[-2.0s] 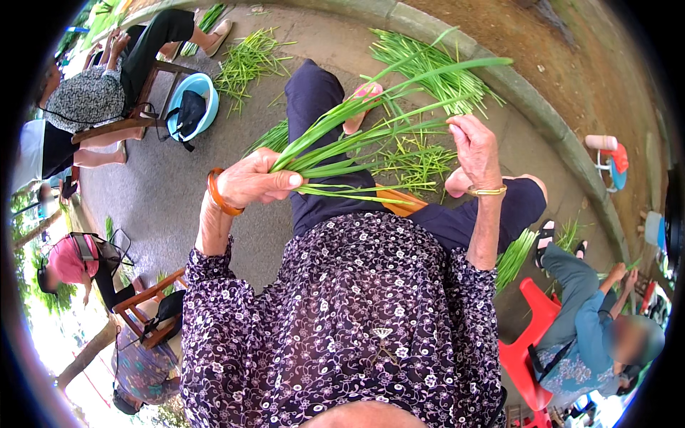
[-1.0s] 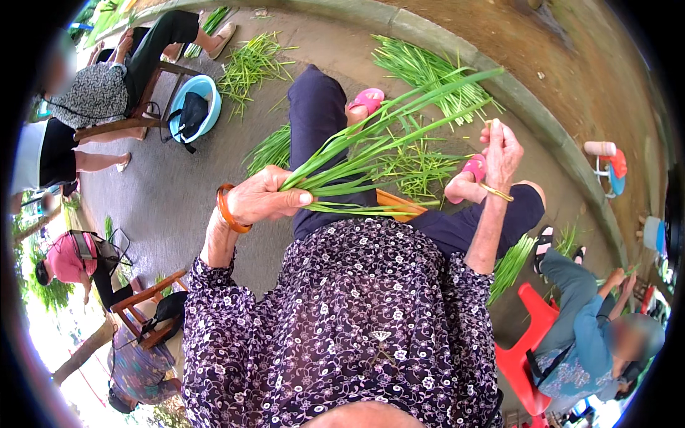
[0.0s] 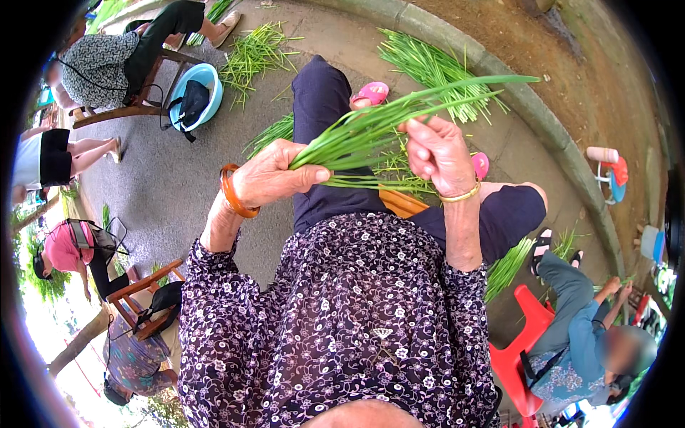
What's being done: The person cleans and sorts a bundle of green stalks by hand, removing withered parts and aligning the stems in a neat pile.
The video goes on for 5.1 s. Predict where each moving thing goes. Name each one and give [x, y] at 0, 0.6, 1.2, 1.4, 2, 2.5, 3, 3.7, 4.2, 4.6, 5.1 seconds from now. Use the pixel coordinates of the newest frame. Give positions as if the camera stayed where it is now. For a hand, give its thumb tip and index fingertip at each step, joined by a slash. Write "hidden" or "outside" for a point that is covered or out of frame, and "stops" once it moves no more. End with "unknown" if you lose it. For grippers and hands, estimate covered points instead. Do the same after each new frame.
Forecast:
bunch of long green stalks: [362, 133] [328, 115] [335, 115] [338, 121] [347, 126] [342, 132] [348, 138] [350, 143] [349, 143] [348, 138] [318, 131]
left hand: [328, 172]/[330, 177] [315, 149]/[322, 145] [312, 122]/[327, 151] [318, 126]/[330, 158] [335, 138]/[342, 163] [331, 131]/[347, 155] [332, 140]/[351, 168] [336, 141]/[355, 177] [339, 141]/[352, 173] [335, 139]/[330, 174] [290, 137]/[311, 158]
right hand: [418, 123]/[404, 125] [482, 138]/[467, 130] [480, 141]/[478, 133] [469, 148]/[470, 135] [400, 148]/[403, 129] [388, 152]/[388, 139] [394, 132]/[394, 112] [375, 141]/[370, 115] [379, 137]/[375, 132] [448, 108]/[447, 111] [484, 149]/[487, 138]

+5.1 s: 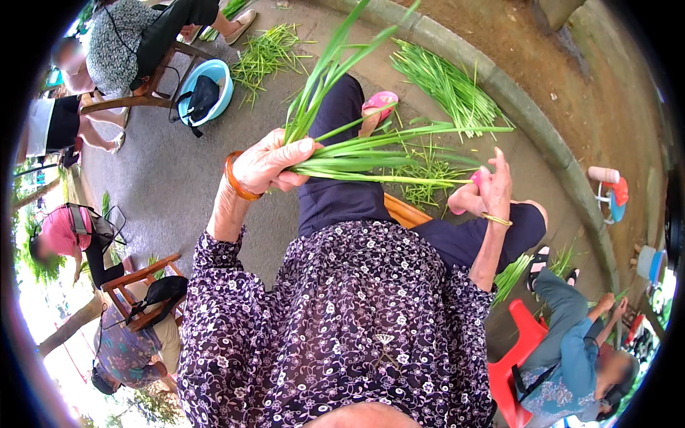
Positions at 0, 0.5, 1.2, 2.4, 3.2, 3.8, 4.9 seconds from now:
bunch of long green stalks: [334, 137] [340, 136] [315, 81] [366, 14] [387, 99] [362, 115] [437, 146]
left hand: [306, 141]/[324, 163] [298, 140]/[317, 161] [257, 95]/[286, 128] [296, 53]/[314, 98] [342, 152]/[352, 163] [303, 141]/[324, 162] [394, 173]/[397, 167]
right hand: [490, 164]/[493, 154] [513, 165]/[510, 161] [510, 154]/[503, 150] [513, 169]/[504, 161] [525, 180]/[516, 168] [516, 144]/[508, 136] [422, 197]/[399, 139]

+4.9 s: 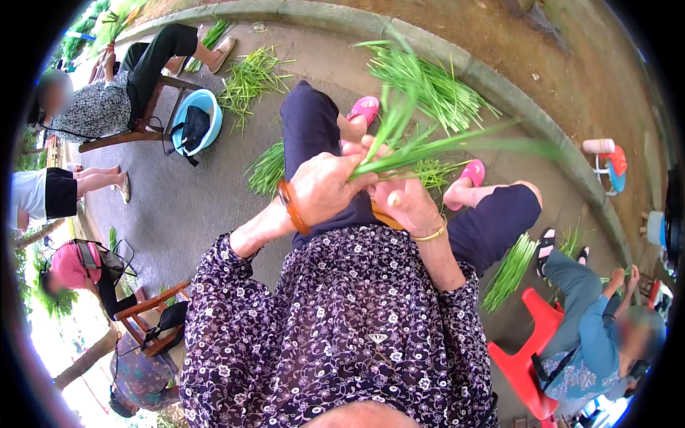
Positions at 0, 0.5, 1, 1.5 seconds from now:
bunch of long green stalks: [405, 144] [412, 161] [399, 169] [389, 170]
left hand: [367, 177]/[370, 171] [368, 219]/[360, 188] [376, 220]/[376, 234] [360, 208]/[360, 224]
right hand: [391, 195]/[367, 143] [387, 161]/[371, 155] [377, 178]/[352, 186] [402, 179]/[387, 171]

